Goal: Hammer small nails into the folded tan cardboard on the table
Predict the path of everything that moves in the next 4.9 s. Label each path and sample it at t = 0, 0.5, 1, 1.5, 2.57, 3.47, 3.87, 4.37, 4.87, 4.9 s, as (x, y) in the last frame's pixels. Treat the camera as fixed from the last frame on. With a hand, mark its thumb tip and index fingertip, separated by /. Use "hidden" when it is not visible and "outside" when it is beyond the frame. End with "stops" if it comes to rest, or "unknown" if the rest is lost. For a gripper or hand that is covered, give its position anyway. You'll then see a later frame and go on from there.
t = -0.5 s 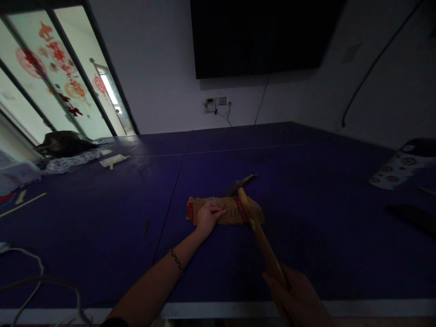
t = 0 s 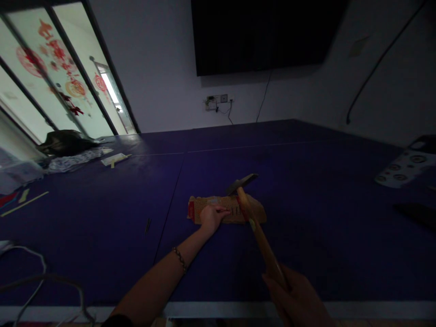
wooden-handled hammer: (254, 224) (256, 225) (255, 226) (253, 229) (255, 220) (268, 185) stops
left hand: (229, 212)/(228, 211) (229, 210)/(228, 211) (230, 212)/(228, 213) (230, 214)/(228, 215) (230, 215)/(228, 216) (217, 210)/(217, 210) (223, 214)/(226, 213) (228, 229)/(230, 227) (222, 212)/(223, 212) (221, 210)/(221, 210)
right hand: (260, 274)/(266, 289) (263, 272)/(269, 287) (263, 275)/(266, 290) (271, 282)/(268, 284) (272, 274)/(274, 282) (260, 205)/(265, 213) stops

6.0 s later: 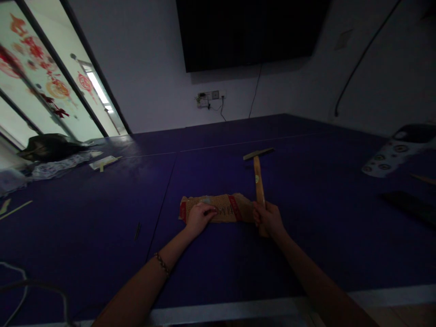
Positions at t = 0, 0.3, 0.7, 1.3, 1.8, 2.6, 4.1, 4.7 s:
wooden-handled hammer: (259, 183) (259, 183) (258, 183) (258, 183) (257, 183) (257, 183) (255, 183) (253, 197)
right hand: (251, 202)/(256, 209) (252, 201)/(256, 209) (251, 202)/(256, 210) (251, 202)/(256, 210) (251, 203)/(256, 211) (250, 203)/(256, 210) (250, 204)/(255, 210) (255, 231)/(265, 243)

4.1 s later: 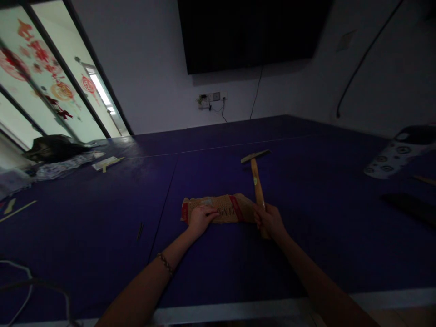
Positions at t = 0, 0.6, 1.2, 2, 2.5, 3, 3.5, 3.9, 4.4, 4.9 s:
wooden-handled hammer: (257, 184) (255, 197) (241, 223) (243, 222) (241, 228) (259, 194) (273, 183) (269, 183) (272, 184) (275, 182)
left hand: (218, 215)/(220, 214) (220, 214)/(221, 216) (222, 214)/(222, 215) (221, 214)/(222, 216) (221, 216)/(221, 217) (221, 217)/(220, 215) (215, 210)/(211, 202) (141, 225)/(141, 225) (139, 230)/(137, 235) (137, 224)/(135, 231)
right hand: (251, 205)/(257, 211) (257, 232)/(267, 244) (259, 280)/(264, 290) (260, 280)/(265, 291) (261, 281)/(267, 293) (263, 232)/(269, 242) (263, 205)/(268, 213) (262, 208)/(268, 218) (264, 206)/(269, 216) (266, 205)/(270, 216)

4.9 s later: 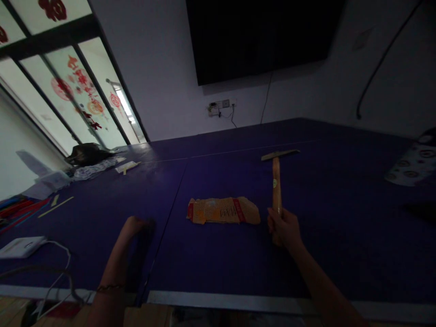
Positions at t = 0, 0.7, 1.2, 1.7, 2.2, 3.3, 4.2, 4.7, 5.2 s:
wooden-handled hammer: (277, 186) (269, 190) (264, 191) (263, 192) (262, 191) (237, 224) (248, 199) (276, 185) (277, 188)
small nail: (149, 223) (218, 208) (220, 213) (217, 214) stops
left hand: (150, 221)/(148, 226) (217, 209)/(217, 210) (219, 216)/(221, 218) (216, 217)/(217, 218) (217, 217)/(217, 219) (220, 217)/(219, 218) (220, 220)/(220, 219) (156, 221)/(152, 221) unknown
right hand: (267, 208)/(272, 219) (262, 211)/(267, 220) (259, 214)/(264, 223) (259, 214)/(264, 224) (259, 213)/(265, 223) (249, 274)/(253, 282) (251, 242)/(258, 254) (271, 205)/(279, 214) (270, 207)/(279, 215)

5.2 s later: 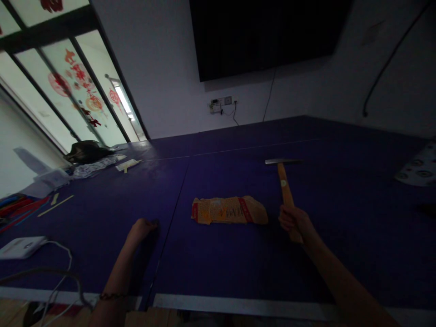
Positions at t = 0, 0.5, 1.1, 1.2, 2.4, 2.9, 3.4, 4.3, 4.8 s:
wooden-handled hammer: (285, 187) (280, 189) (277, 190) (277, 190) (274, 191) stops
small nail: hidden (166, 210) (220, 211) (221, 211) (219, 212) stops
right hand: (279, 207)/(287, 215) (275, 208)/(283, 218) (273, 210)/(281, 218) stops

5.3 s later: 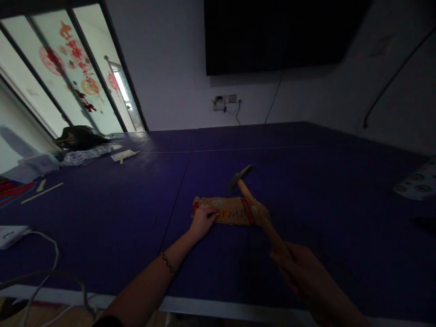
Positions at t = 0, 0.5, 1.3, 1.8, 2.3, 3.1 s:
wooden-handled hammer: (256, 210) (239, 227) (273, 217) (288, 225) (302, 233) (306, 230)
small nail: hidden hidden hidden hidden (205, 206) (217, 213)
right hand: (267, 253)/(278, 267) (258, 278)/(262, 291) (279, 268)/(281, 282) unknown

